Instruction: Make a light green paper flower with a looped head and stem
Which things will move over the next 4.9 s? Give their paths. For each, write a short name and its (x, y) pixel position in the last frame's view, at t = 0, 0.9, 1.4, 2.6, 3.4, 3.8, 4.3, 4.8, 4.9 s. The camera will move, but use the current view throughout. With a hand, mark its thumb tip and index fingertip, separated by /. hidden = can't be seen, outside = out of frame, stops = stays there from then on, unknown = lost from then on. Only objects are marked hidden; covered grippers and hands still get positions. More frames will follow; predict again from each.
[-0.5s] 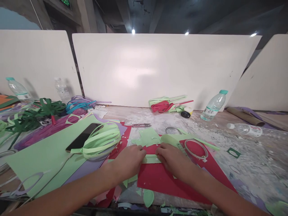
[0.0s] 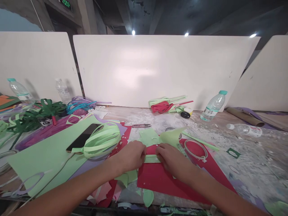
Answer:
rolled light green paper tube: (152, 158) (153, 160) (153, 161) (152, 163) (145, 177) (144, 139) (136, 129) stops
thin white tape roll: (196, 149) (196, 149) (196, 149) (196, 149) hidden hidden (167, 116) (151, 126) (152, 124)
left hand: (140, 155)/(143, 160) (142, 158)/(145, 163) (140, 163)/(145, 164) (140, 165)/(146, 166) (150, 170)/(166, 180) (155, 129)/(162, 127) (156, 133)/(156, 123) (151, 129)/(153, 130) (149, 127)/(149, 129)
right hand: (161, 155)/(160, 161) (161, 156)/(162, 164) (162, 159)/(161, 165) (162, 161)/(162, 166) (162, 153)/(158, 156) (193, 152)/(191, 154) (179, 115)/(180, 118) (155, 129)/(156, 130) (157, 128)/(157, 128)

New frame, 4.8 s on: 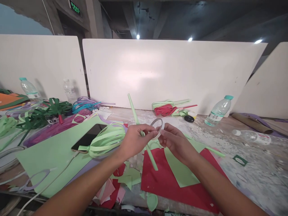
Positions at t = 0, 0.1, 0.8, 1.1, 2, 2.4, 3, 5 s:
rolled light green paper tube: (142, 133) (140, 132) (136, 126) (143, 141) (141, 130) (140, 132) (138, 134) (142, 139)
thin white tape roll: (156, 128) (157, 126) (161, 127) (164, 129) (157, 146) (155, 154) (157, 166) (156, 164)
left hand: (157, 131)/(158, 133) (154, 129)/(154, 131) (155, 135)/(156, 132) (159, 135)/(162, 134) (155, 143)/(158, 144) (153, 139)/(154, 143) (151, 127)/(149, 134) (159, 132)/(157, 141)
right hand: (161, 131)/(161, 132) (163, 130)/(162, 130) (170, 126)/(169, 128) (158, 135)/(157, 137) (156, 152)/(162, 157) (155, 158)/(158, 158) (161, 186)/(157, 181) (145, 118)/(145, 115)

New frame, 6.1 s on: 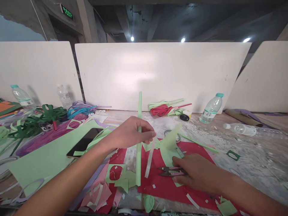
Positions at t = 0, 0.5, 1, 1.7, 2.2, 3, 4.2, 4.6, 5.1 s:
rolled light green paper tube: (139, 139) (140, 138) (140, 139) (141, 142) (140, 140) (135, 126) (137, 136) (146, 153) (153, 125)
thin white tape roll: (148, 164) (150, 163) (151, 164) (151, 165) (150, 166) (164, 171) stops
small metal snips: (171, 172) (173, 162) (168, 155) (159, 154) (159, 154) (179, 161) (177, 164) stops
left hand: (157, 133)/(154, 141) (157, 132)/(154, 139) (157, 134)/(154, 141) (158, 137)/(155, 144) (157, 134)/(154, 141) (149, 121)/(148, 127) (147, 129)/(150, 128) (154, 145)/(161, 139) (153, 132)/(154, 130)
right hand: (177, 176)/(182, 173) (177, 167)/(181, 172) (171, 157)/(170, 159) (162, 156)/(161, 155) (163, 155)/(163, 157) (178, 161)/(176, 156) (176, 133)/(176, 137) (155, 123)/(162, 109) (156, 122)/(167, 108)

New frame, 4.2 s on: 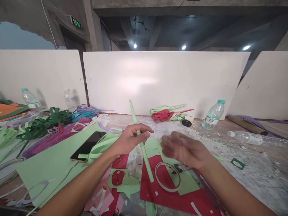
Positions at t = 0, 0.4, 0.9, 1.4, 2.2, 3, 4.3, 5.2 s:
rolled light green paper tube: (140, 140) (149, 157) (156, 130) (155, 127) (148, 133) (148, 130) (145, 130) (144, 136)
short white tape strip: hidden hidden hidden hidden (153, 128) (151, 132) (149, 135) (148, 137)
left hand: (150, 134)/(153, 133) (157, 149)/(164, 144) (156, 137)/(157, 135) (150, 132)/(151, 137) (155, 134)/(152, 131) (152, 133)/(154, 129) (149, 131)/(148, 138) (150, 132)/(149, 137)
right hand: (179, 139)/(178, 143) (158, 128)/(164, 115) (159, 127)/(169, 113) (158, 128)/(167, 114) (154, 131)/(153, 132) (152, 132)/(150, 135) (147, 137)/(146, 138) (147, 136)/(147, 141)

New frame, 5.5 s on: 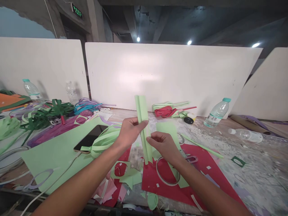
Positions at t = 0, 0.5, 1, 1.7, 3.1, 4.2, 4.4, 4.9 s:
rolled light green paper tube: (144, 129) (144, 135) (145, 141) (142, 145) (149, 134) (148, 129) (151, 132) (153, 133)
thin white tape roll: (168, 171) (168, 171) (168, 171) (166, 130) (166, 148) (157, 160) (163, 160) (159, 160)
small metal snips: (189, 160) (189, 160) (189, 160) (189, 160) hidden hidden hidden (182, 163)
left hand: (150, 121)/(144, 130) (151, 124)/(147, 130) (151, 130)/(150, 125) (160, 132)/(155, 129) (159, 143)/(161, 145) (155, 132)/(154, 139) (155, 136)/(156, 143) (157, 137)/(155, 143)
right hand: (148, 137)/(152, 144) (147, 141)/(153, 147) (168, 173)/(167, 171) (177, 126)/(177, 126) (167, 147)/(164, 151) (160, 171)/(165, 174) (171, 172)/(171, 175) (191, 171)/(179, 159)

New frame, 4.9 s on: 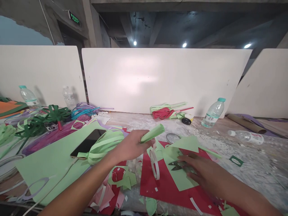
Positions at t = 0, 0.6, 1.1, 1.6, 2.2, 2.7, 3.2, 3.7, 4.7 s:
rolled light green paper tube: (149, 136) (149, 136) (150, 136) (150, 136) (145, 131) (147, 137) (142, 141) stops
thin white tape roll: (154, 164) (152, 165) (153, 166) (152, 166) (138, 163) stops
small metal snips: (180, 165) (181, 163) (165, 156) (165, 157) (177, 164) (176, 164) stops
short white tape strip: hidden hidden hidden hidden hidden (160, 153) (166, 131) (152, 127) (155, 125)
left hand: (153, 140)/(152, 146) (152, 141)/(150, 146) (153, 142)/(149, 147) (153, 141)/(149, 147) (153, 135)/(152, 142) (159, 144)/(158, 149) (151, 134)/(153, 133) (152, 131)/(154, 129) (154, 131)/(155, 135)
right hand: (189, 172)/(177, 161) (183, 167)/(184, 169) (166, 160)/(159, 153) (165, 158)/(157, 157) (173, 161)/(171, 159) (159, 148)/(159, 153) (172, 130)/(168, 130) (159, 130)/(156, 126) (161, 129)/(157, 124)

